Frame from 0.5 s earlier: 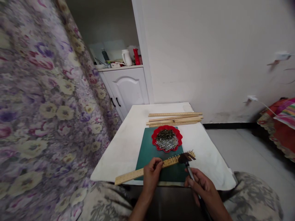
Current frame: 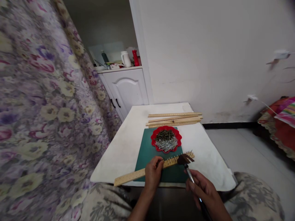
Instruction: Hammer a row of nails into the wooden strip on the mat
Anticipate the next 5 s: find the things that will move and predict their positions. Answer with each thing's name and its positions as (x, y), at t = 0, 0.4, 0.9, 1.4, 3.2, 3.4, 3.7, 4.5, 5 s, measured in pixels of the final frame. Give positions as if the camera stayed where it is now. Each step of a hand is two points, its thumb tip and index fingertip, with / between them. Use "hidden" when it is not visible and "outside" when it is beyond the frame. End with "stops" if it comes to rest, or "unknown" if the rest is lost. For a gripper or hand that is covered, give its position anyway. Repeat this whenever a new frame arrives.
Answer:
claw hammer: (189, 174) (182, 173) (170, 168) (168, 169) (189, 166) (190, 165) (188, 166) (187, 171) (187, 172)
left hand: (162, 161)/(163, 163) (163, 161)/(165, 162) (162, 163)/(164, 164) (162, 163)/(163, 167) (160, 145)/(162, 147) (161, 144)/(161, 147) (158, 144)/(159, 148) (158, 158)/(157, 160) (162, 164)/(164, 166)
right hand: (190, 180)/(185, 173) (182, 178)/(176, 172) (168, 174)/(165, 168) (167, 175)/(163, 168) (189, 172)/(185, 166) (191, 172)/(186, 167) (189, 173)/(184, 167) (186, 176)/(183, 170) (187, 178)/(183, 172)

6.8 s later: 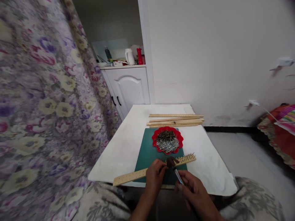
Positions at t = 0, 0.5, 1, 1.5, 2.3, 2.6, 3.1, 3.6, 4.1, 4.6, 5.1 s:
claw hammer: (178, 176) (174, 177) (192, 173) (197, 172) (201, 168) (198, 168) (192, 175) (190, 177) (192, 176) (182, 174) (172, 173)
metal nail: hidden hidden hidden hidden hidden hidden (183, 186) (165, 170) (163, 163) stops
left hand: (165, 167)/(167, 169) (163, 167)/(166, 171) (160, 170)/(161, 165) (162, 161)/(163, 158) (172, 144)/(172, 146) (170, 145)/(171, 148) (183, 191)/(182, 190) (164, 170)/(164, 171) (162, 163)/(164, 166) (164, 163)/(165, 165) (162, 165)/(163, 169)
right hand: (177, 183)/(172, 176) (173, 184)/(169, 178) (192, 177)/(188, 171) (197, 177)/(192, 172) (202, 174)/(195, 170) (198, 173)/(193, 166) (188, 182)/(187, 172) (189, 183)/(185, 174) (190, 181)/(186, 174) (180, 181)/(177, 174) (171, 181)/(166, 170)

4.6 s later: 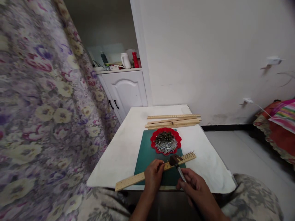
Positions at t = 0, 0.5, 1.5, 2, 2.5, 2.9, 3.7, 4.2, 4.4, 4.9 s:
claw hammer: (181, 174) (171, 173) (186, 174) (191, 173) (193, 172) (190, 172) (185, 179) (190, 177) stops
metal nail: hidden hidden hidden hidden hidden (177, 174) (178, 189) (163, 166) stops
left hand: (163, 164)/(165, 166) (161, 166)/(163, 170) (163, 165)/(164, 165) (160, 147)/(160, 147) (158, 146)/(159, 146) (169, 175)/(172, 179) (172, 188)/(172, 188) (162, 167)/(163, 170) stops
right hand: (179, 181)/(176, 174) (170, 181)/(165, 171) (186, 181)/(182, 174) (191, 180)/(186, 172) (193, 179)/(188, 172) (187, 179)/(185, 169) (184, 187)/(181, 178) (188, 184)/(185, 175) stops

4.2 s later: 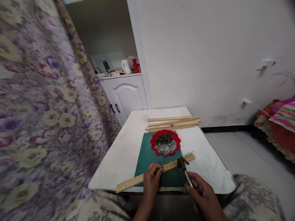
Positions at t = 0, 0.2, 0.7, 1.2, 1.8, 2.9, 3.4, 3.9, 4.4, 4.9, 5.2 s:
claw hammer: (188, 177) (188, 177) (187, 177) (176, 178) (173, 177) (172, 176) (183, 174) (186, 172) (186, 173) (183, 172) (183, 175)
left hand: (162, 168)/(163, 172) (162, 168)/(163, 171) (163, 168)/(165, 171) (164, 169)/(166, 170) (163, 170)/(165, 173) (163, 170)/(165, 173) (156, 160)/(159, 161) (156, 147)/(158, 149) (153, 148)/(155, 150) (170, 188)/(169, 191) (174, 189)/(172, 188)
right hand: (186, 184)/(183, 175) (186, 183)/(183, 175) (185, 183)/(182, 176) (174, 185)/(170, 178) (172, 185)/(168, 178) (170, 185)/(168, 179) (184, 181)/(179, 176) (187, 180)/(182, 174) (187, 181)/(182, 175) (180, 179)/(179, 170) (179, 182)/(179, 173)

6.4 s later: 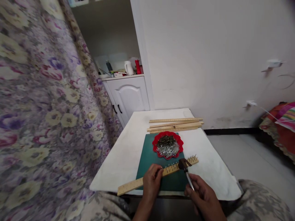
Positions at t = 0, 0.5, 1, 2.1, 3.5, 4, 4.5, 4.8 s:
claw hammer: (189, 179) (171, 178) (169, 178) (187, 177) (187, 178) (189, 179) (188, 179) (181, 181)
metal nail: hidden hidden hidden hidden (177, 191) (161, 176) (163, 172) (164, 172)
left hand: (162, 169)/(163, 172) (161, 170)/(164, 172) (160, 171)/(163, 174) (160, 149)/(160, 151) (176, 196)/(173, 191) (160, 176)/(160, 179) (161, 173)/(163, 175) (161, 174)/(165, 176)
right hand: (187, 185)/(184, 178) (169, 186)/(166, 178) (167, 188)/(163, 180) (187, 183)/(183, 177) (183, 185)/(182, 177) (186, 184)/(183, 176) (185, 186)/(183, 177) (178, 190)/(175, 182)

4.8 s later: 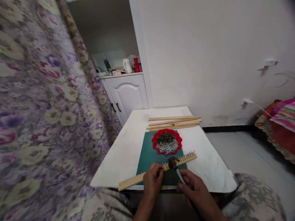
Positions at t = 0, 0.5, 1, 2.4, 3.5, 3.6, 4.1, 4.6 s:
claw hammer: (180, 176) (170, 176) (170, 177) (182, 173) (185, 172) (185, 172) (184, 168) (184, 172)
left hand: (161, 170)/(164, 171) (160, 171)/(163, 174) (160, 172)/(163, 174) (156, 165)/(159, 166) (156, 147)/(158, 150) (155, 148)/(156, 150) (170, 179)/(169, 184) (175, 183)/(175, 184)
right hand: (177, 183)/(174, 176) (170, 186)/(166, 179) (169, 187)/(166, 181) (181, 180)/(178, 174) (186, 179)/(181, 174) (185, 178)/(181, 173) (179, 174)/(180, 167) (180, 177)/(180, 171)

